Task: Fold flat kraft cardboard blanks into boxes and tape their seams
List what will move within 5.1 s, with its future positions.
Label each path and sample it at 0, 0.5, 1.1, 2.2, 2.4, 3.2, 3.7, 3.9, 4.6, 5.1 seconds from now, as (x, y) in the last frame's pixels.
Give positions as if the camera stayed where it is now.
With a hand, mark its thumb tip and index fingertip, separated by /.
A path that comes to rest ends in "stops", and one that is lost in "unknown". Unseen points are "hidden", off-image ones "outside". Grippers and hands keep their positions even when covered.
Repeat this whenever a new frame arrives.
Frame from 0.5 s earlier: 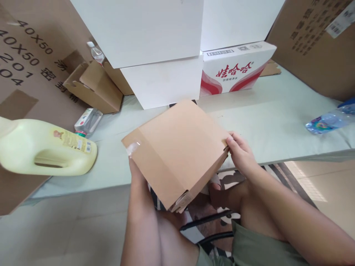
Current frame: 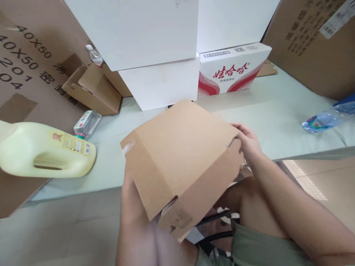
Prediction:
kraft cardboard box: (182, 164) (198, 181) (191, 168) outside (331, 68) (269, 65) stops
kraft cardboard box: (118, 81) (118, 81) (118, 81) (118, 81) (118, 81) (118, 81) (77, 106) (64, 104) (76, 168) (274, 179)
right hand: (228, 129)/(227, 128) (215, 142)/(222, 144) (213, 136)/(211, 136) outside unknown

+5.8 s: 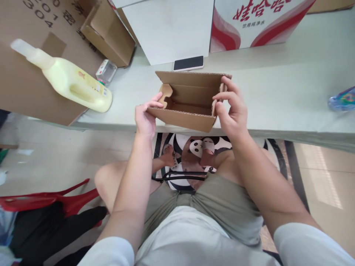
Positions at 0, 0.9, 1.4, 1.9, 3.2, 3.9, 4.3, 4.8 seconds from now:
kraft cardboard box: (189, 101) (188, 107) (189, 105) (177, 103) (179, 113) (184, 112) stops
white utility knife: (199, 99) (199, 99) (199, 99) (199, 99) (199, 99) (215, 94) (229, 105) (187, 131)
left hand: (147, 96)/(159, 107) (151, 88)/(161, 99) (160, 91)/(161, 88) (145, 98)/(154, 100) (182, 80)/(185, 75) (183, 80)/(185, 75) (180, 76)/(186, 74) (181, 78)/(186, 72)
right hand: (217, 103)/(213, 101) (220, 98)/(212, 98) (224, 97)/(221, 89) (213, 107)/(206, 90) (197, 102)/(195, 95) (213, 104)/(214, 94) (218, 107)/(220, 101) (180, 139)/(179, 137)

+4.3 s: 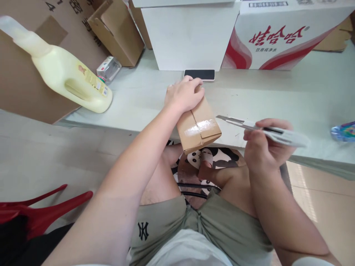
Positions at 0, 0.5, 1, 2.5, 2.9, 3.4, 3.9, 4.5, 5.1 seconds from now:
kraft cardboard box: (197, 122) (197, 121) (197, 121) (198, 122) (202, 120) (202, 121) (184, 118) (210, 119) (224, 125)
white utility knife: (263, 131) (220, 157) (210, 157) (258, 168) (236, 123) stops
left hand: (200, 89)/(204, 87) (200, 90)/(204, 85) (200, 90)/(204, 86) (200, 87)/(203, 82) (197, 76)/(194, 71) (195, 81)/(194, 77) (139, 107)/(132, 109) (161, 129)/(163, 123) (161, 134)/(156, 139)
right hand: (252, 132)/(256, 126) (213, 167)/(206, 161) (201, 171)/(197, 164) (273, 191)/(249, 179) (218, 131)/(222, 120) (218, 127)/(214, 124) (208, 134)/(202, 126) (212, 132)/(210, 115) (225, 120)/(224, 129)

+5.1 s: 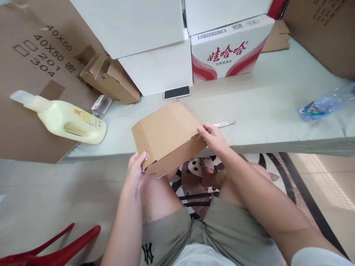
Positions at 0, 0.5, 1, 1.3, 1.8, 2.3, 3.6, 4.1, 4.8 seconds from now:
kraft cardboard box: (169, 137) (158, 156) (146, 159) (154, 153) (248, 120) (315, 20) (273, 51) stops
kraft cardboard box: (120, 83) (120, 83) (120, 83) (120, 83) (120, 83) (120, 83) (120, 83) (119, 84) (165, 124)
left hand: (147, 151)/(145, 157) (134, 157)/(134, 155) unknown
right hand: (196, 128)/(200, 135) (197, 134)/(200, 139) (190, 137)/(188, 135) (194, 131)/(196, 133) (282, 128)/(285, 128) (333, 47)/(339, 44) (131, 98)/(128, 95) (119, 94)/(119, 96) (178, 122)/(173, 117)

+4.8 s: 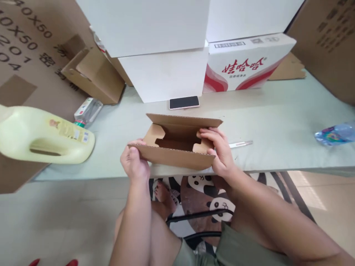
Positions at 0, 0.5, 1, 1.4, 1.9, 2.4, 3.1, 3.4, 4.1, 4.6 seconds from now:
kraft cardboard box: (177, 143) (182, 141) (182, 141) (167, 131) (173, 123) (170, 138) (159, 150) (162, 149) (169, 144) (170, 143)
white utility knife: (239, 144) (239, 144) (239, 144) (239, 144) (239, 144) (239, 144) (234, 145) (228, 133) (207, 175) (206, 175)
left hand: (131, 147)/(142, 148) (149, 139)/(138, 140) (151, 143)/(147, 134) (129, 140)/(132, 133) (159, 141)/(167, 148) (155, 145)/(152, 142) (143, 149)/(145, 136) (147, 148)/(149, 134) (154, 148)/(153, 135) (155, 148)/(154, 135)
right hand: (208, 150)/(196, 140) (207, 156)/(221, 129) (211, 148)/(205, 140) (208, 145)/(201, 130) (198, 161)/(196, 135) (199, 160)/(191, 147) (225, 147)/(220, 141) (226, 136)/(225, 134) (207, 182)/(199, 182) (204, 183)/(199, 183)

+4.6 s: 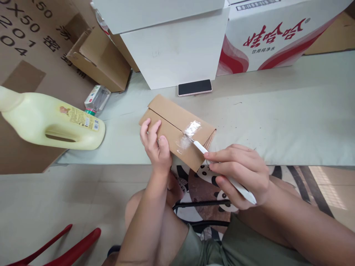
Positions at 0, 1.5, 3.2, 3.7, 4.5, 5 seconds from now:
kraft cardboard box: (179, 132) (188, 134) (169, 129) (183, 127) (186, 127) (183, 142)
white utility knife: (221, 168) (232, 182) (238, 115) stops
left hand: (162, 136)/(161, 122) (169, 135)/(169, 122) (133, 129)/(149, 130) (151, 135)/(152, 131) (148, 132)/(154, 132) unknown
right hand: (218, 177)/(211, 176) (228, 181)/(224, 189) (203, 147)/(198, 138) (208, 144)/(210, 121) (227, 123)/(224, 132) (234, 125)/(229, 133)

